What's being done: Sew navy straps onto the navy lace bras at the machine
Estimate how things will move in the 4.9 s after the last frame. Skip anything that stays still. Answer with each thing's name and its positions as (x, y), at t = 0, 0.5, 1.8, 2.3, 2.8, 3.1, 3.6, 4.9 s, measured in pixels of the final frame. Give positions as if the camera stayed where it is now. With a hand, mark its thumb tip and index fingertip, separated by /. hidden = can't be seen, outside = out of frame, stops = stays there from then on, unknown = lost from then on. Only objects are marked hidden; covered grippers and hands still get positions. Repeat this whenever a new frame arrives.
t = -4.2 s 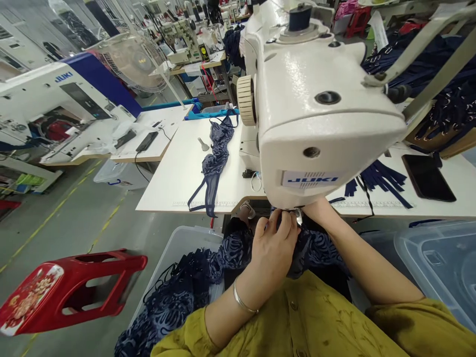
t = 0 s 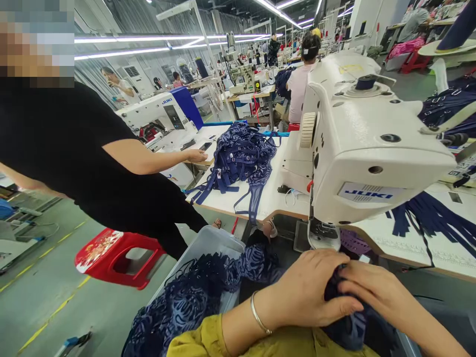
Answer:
navy lace bra: (346, 307) (337, 272) (348, 265) (354, 260) (352, 266) (328, 249) (334, 245) (339, 253)
left hand: (367, 323)/(351, 268) (327, 254)/(337, 243) (334, 250)/(332, 233) (370, 303)/(332, 236) (317, 260)/(319, 234) (295, 243)/(303, 226) (312, 248)/(328, 238) (313, 247)/(328, 234)
right hand: (344, 279)/(339, 281) (329, 230)/(335, 233) (350, 235)/(350, 237) (395, 269)/(410, 276) (394, 252)/(405, 262) (342, 233)/(345, 233) (344, 237)/(340, 229) (339, 227)/(328, 229)

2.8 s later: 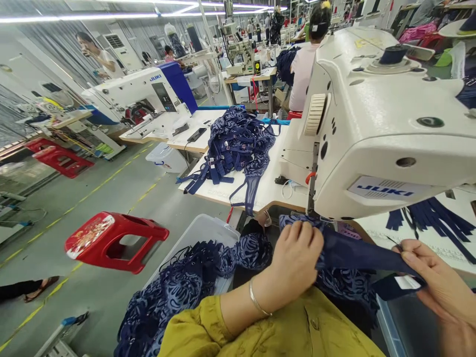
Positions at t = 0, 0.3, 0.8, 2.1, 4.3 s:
navy lace bra: (348, 260) (325, 243) (331, 239) (336, 248) (343, 286)
navy lace bra: (257, 163) (257, 163) (257, 163) (257, 163) (266, 169)
left hand: (314, 253)/(316, 228) (292, 236)/(301, 220) (309, 242)/(326, 233) (309, 241)/(325, 228) (274, 195)/(270, 190)
right hand: (390, 247)/(399, 257) (340, 228)/(342, 227) (342, 231)/(338, 223) (337, 222)/(326, 223) (400, 298)/(386, 306)

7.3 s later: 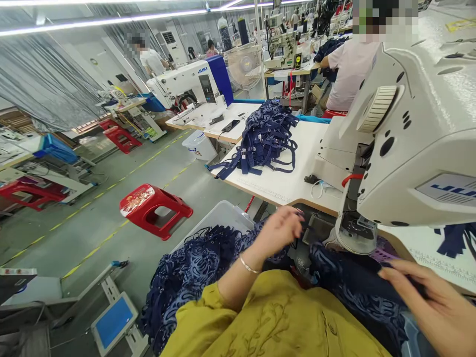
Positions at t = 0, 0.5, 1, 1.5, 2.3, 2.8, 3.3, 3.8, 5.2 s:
navy lace bra: (357, 283) (348, 281) (347, 282) (368, 279) (358, 272) (369, 272) (371, 270) (375, 272) (379, 259)
left hand: (298, 216)/(298, 220) (343, 256)/(342, 258) (341, 264)/(338, 262) (355, 277)/(353, 268) (343, 257)/(343, 253) (360, 274)/(360, 275) (361, 272)/(363, 273) (365, 276)/(369, 271) (354, 257)/(372, 248)
right hand: (374, 273)/(373, 264) (354, 264)/(350, 253) (353, 269)/(343, 250) (379, 266)/(372, 262) (364, 265)/(355, 268) (366, 266)/(349, 259) (371, 273)/(369, 271) (379, 283)/(376, 284) (375, 226)/(371, 226)

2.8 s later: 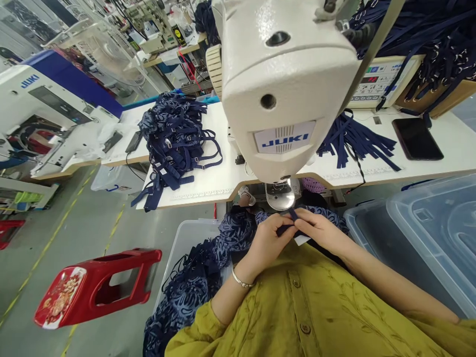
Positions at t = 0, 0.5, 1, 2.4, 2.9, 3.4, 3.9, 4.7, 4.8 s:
navy lace bra: (297, 222) (298, 221) (300, 222) (299, 212) (304, 215) (305, 213) (307, 217) stops
left hand: (295, 227)/(296, 227) (294, 225)/(296, 224) (295, 229)/(297, 222) (285, 217)/(293, 202) (286, 210)/(289, 195) (286, 207)/(288, 189) (288, 207)/(286, 191) (289, 212)/(286, 193) (291, 213)/(287, 193)
right hand: (295, 219)/(285, 219) (299, 223)/(298, 221) (307, 226)/(303, 230) (288, 183)/(288, 182) (285, 174)/(279, 174) (283, 172)/(278, 168) (285, 174)/(281, 171) (286, 175)/(281, 173) (287, 176)/(283, 175)

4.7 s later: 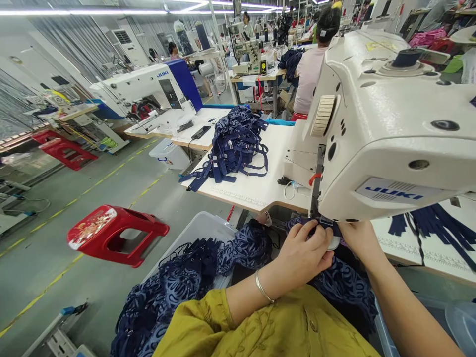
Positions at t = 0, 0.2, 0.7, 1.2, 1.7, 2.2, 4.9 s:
navy lace bra: (341, 266) (342, 267) (333, 279) (256, 250) (244, 249) (244, 249) hidden
bundle of navy lace bras: (236, 142) (236, 142) (236, 142) (236, 142) (236, 142) (232, 143) (253, 151)
left hand: (332, 253)/(334, 232) (332, 254)/(336, 233) (305, 258)/(302, 248) (222, 246)/(224, 241) (203, 205)/(199, 199) (214, 145)/(198, 146) (249, 151)/(247, 139)

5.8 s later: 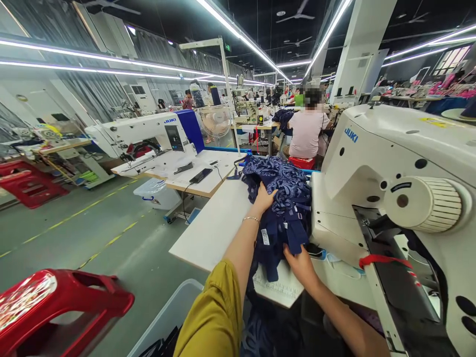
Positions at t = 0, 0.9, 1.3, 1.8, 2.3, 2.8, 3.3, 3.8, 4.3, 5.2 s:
left hand: (278, 189)/(267, 179) outside outside outside outside outside outside outside outside outside
right hand: (283, 244)/(282, 237) outside outside outside outside outside outside outside outside outside

